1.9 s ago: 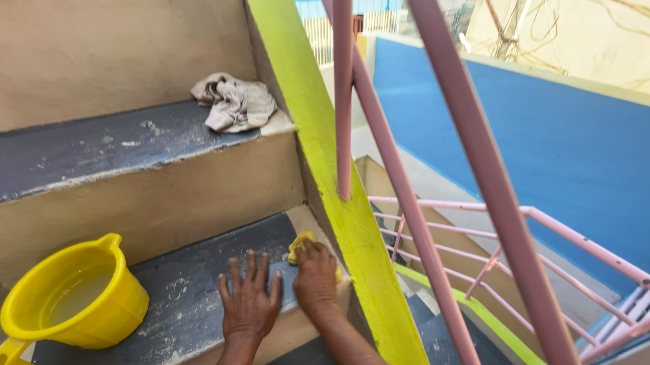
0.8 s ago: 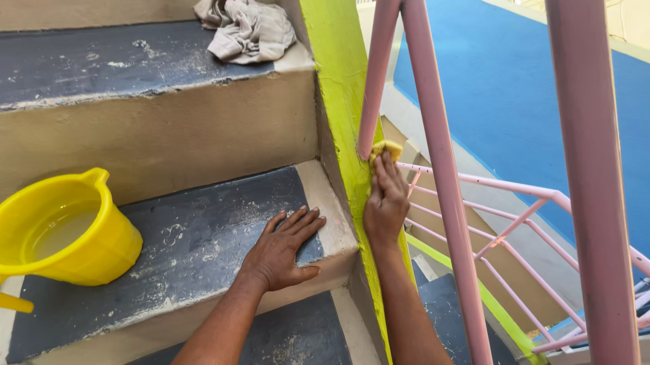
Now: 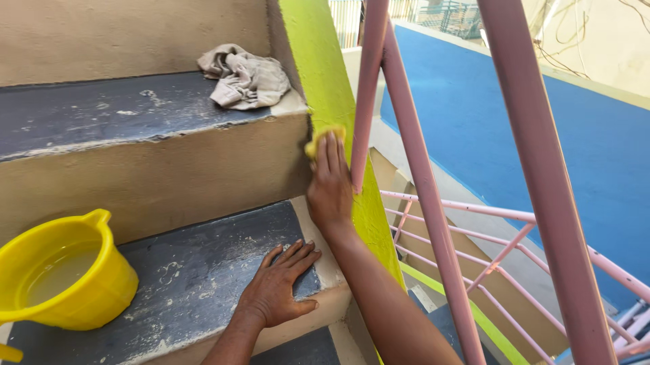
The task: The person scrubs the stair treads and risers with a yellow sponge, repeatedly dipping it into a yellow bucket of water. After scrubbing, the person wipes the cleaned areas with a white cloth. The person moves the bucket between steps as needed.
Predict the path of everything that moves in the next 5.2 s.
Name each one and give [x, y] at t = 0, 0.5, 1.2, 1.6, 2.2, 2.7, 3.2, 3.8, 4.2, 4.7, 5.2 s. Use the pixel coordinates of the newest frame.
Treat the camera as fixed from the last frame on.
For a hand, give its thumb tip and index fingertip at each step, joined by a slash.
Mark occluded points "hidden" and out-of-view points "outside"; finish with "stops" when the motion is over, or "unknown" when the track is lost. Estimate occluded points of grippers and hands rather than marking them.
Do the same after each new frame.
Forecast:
yellow sponge: [325, 140] [382, 220] [381, 222] [367, 199] [337, 240] [302, 226] [301, 221] [284, 219] [286, 249] [279, 257] [290, 241]
left hand: [315, 307]/[321, 248] [315, 307]/[320, 248] [316, 305]/[323, 245] [316, 304]/[322, 244] [317, 301]/[301, 231] [325, 288]/[292, 234] [304, 260]/[278, 222] [295, 257]/[267, 221] [291, 256]/[268, 221] [283, 252]/[261, 223] [291, 250]/[270, 231]
right hand: [318, 164]/[325, 137] [365, 234]/[376, 209] [375, 258]/[377, 234] [360, 242]/[364, 213] [337, 281]/[330, 243] [317, 244]/[306, 224] [298, 240]/[292, 221] [282, 250]/[279, 229] [301, 277]/[294, 258] [303, 276]/[286, 258] [311, 227]/[304, 211]

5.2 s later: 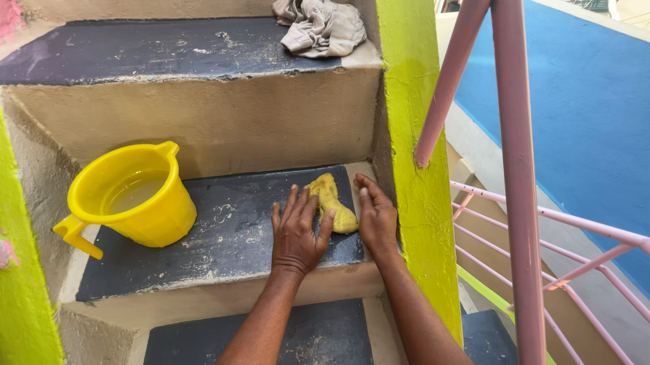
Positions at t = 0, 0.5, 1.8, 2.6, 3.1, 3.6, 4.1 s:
yellow sponge: [331, 204] [317, 196] hidden [265, 182] [315, 205] [315, 217] [246, 209]
left hand: [332, 212]/[313, 192] [317, 220]/[321, 196] [340, 226]/[333, 199] [280, 197]/[271, 173] [313, 217]/[310, 196] [302, 223]/[301, 204] [252, 221]/[252, 202]
right hand: [353, 195]/[349, 179] [353, 215]/[348, 193] [354, 205]/[357, 191] [350, 209]/[352, 202] [354, 208]/[353, 200] [350, 209]/[352, 205] [349, 211]/[350, 208]

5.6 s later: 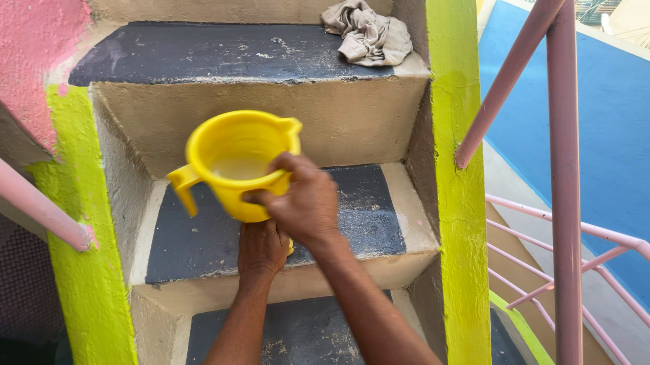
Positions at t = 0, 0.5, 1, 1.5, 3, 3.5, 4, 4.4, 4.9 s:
yellow sponge: [289, 246] [285, 217] [283, 221] [280, 216] [174, 193] [159, 194] [213, 218] [249, 236] [313, 221]
yellow plastic bucket with handle and spout: [244, 164] [380, 166] [388, 162] stops
left hand: [286, 221]/[280, 212] [279, 216]/[279, 198] [278, 216]/[272, 195] [227, 212]/[224, 197] [170, 211]/[141, 196] [179, 211]/[144, 197] [184, 211]/[161, 199] [197, 216]/[184, 207] [200, 219]/[180, 205]
right hand: [247, 199]/[274, 177] [373, 186]/[400, 175] [368, 215]/[403, 191] [277, 231]/[290, 211] [178, 207]/[169, 190] [173, 216]/[161, 204] [225, 234]/[218, 218] [272, 254]/[262, 231] [296, 239]/[293, 219]

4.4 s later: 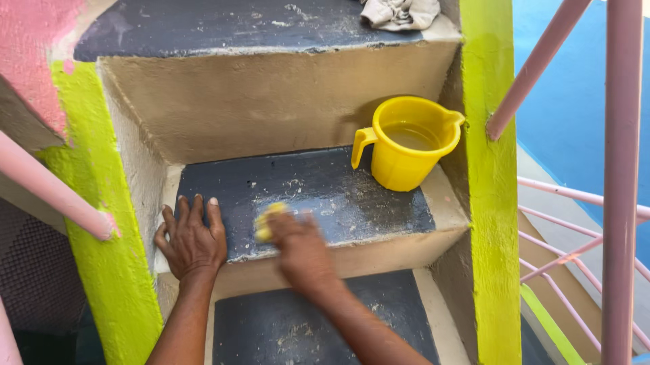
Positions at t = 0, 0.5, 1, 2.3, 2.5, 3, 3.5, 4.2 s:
yellow sponge: [269, 222] [333, 204] [269, 196] [137, 139] [166, 169] [152, 151] [133, 132] hidden
left hand: [214, 204]/[198, 196] [217, 207]/[194, 195] [221, 201]/[195, 192] [163, 146]/[115, 101] [162, 144]/[114, 100] [168, 146]/[124, 100] [166, 149]/[121, 105] [168, 148]/[134, 104]
right hand: [293, 239]/[281, 217] [316, 222]/[312, 203] [264, 213]/[265, 195] [142, 156]/[148, 129] [149, 186]/[152, 163] [146, 165]/[146, 147] [142, 162]/[139, 132] [143, 211]/[149, 185]

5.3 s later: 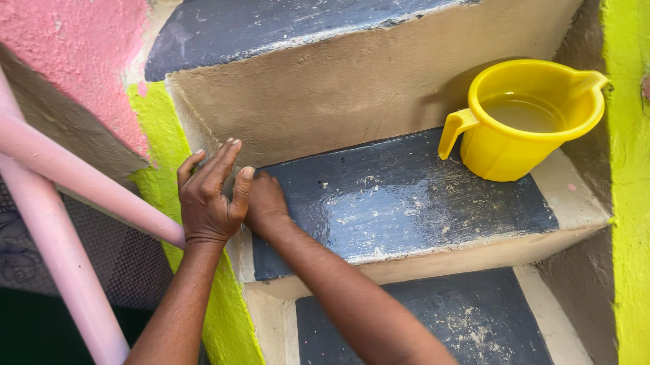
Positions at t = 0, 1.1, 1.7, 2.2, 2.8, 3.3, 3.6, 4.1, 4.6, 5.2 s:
yellow sponge: hidden [261, 208] [286, 190] [285, 225] [401, 204] [414, 203] [369, 195] [387, 219] [396, 180] [361, 134]
left hand: [248, 170]/[236, 144] [254, 174]/[245, 153] [245, 173]/[242, 161] [241, 172]/[239, 165] [251, 172]/[245, 175] [262, 184]/[250, 183] [297, 207]/[291, 198] [331, 213]/[317, 198] [327, 216]/[322, 193] [334, 212]/[329, 188]
right hand: [240, 198]/[244, 194] [265, 227]/[261, 210] [277, 202]/[266, 189] [305, 243]/[291, 218] [394, 231]/[383, 206] [414, 228]/[398, 207] [374, 216]/[359, 197] [407, 234]/[389, 216] [392, 203]/[383, 184] [362, 140]/[364, 138]

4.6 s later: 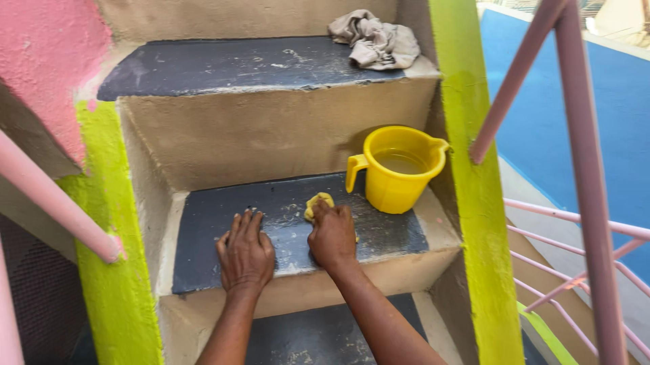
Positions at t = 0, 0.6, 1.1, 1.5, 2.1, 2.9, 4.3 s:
yellow sponge: [318, 206] [294, 169] [270, 182] [313, 215] [377, 228] [347, 243] [339, 233]
yellow plastic bucket with handle and spout: [400, 169] [400, 169] [400, 169] [400, 169] [400, 169] [400, 169] [390, 121]
left hand: [259, 233]/[257, 214] [265, 230]/[263, 210] [264, 229]/[262, 211] [263, 233]/[259, 214] [271, 237]/[258, 217] [305, 234]/[292, 213] [321, 237]/[305, 216]
right hand: [313, 223]/[308, 208] [293, 173]/[295, 171] [279, 193]/[279, 183] [324, 223]/[318, 217] [382, 241]/[371, 229] [355, 249]/[341, 240] [390, 144]/[420, 128]

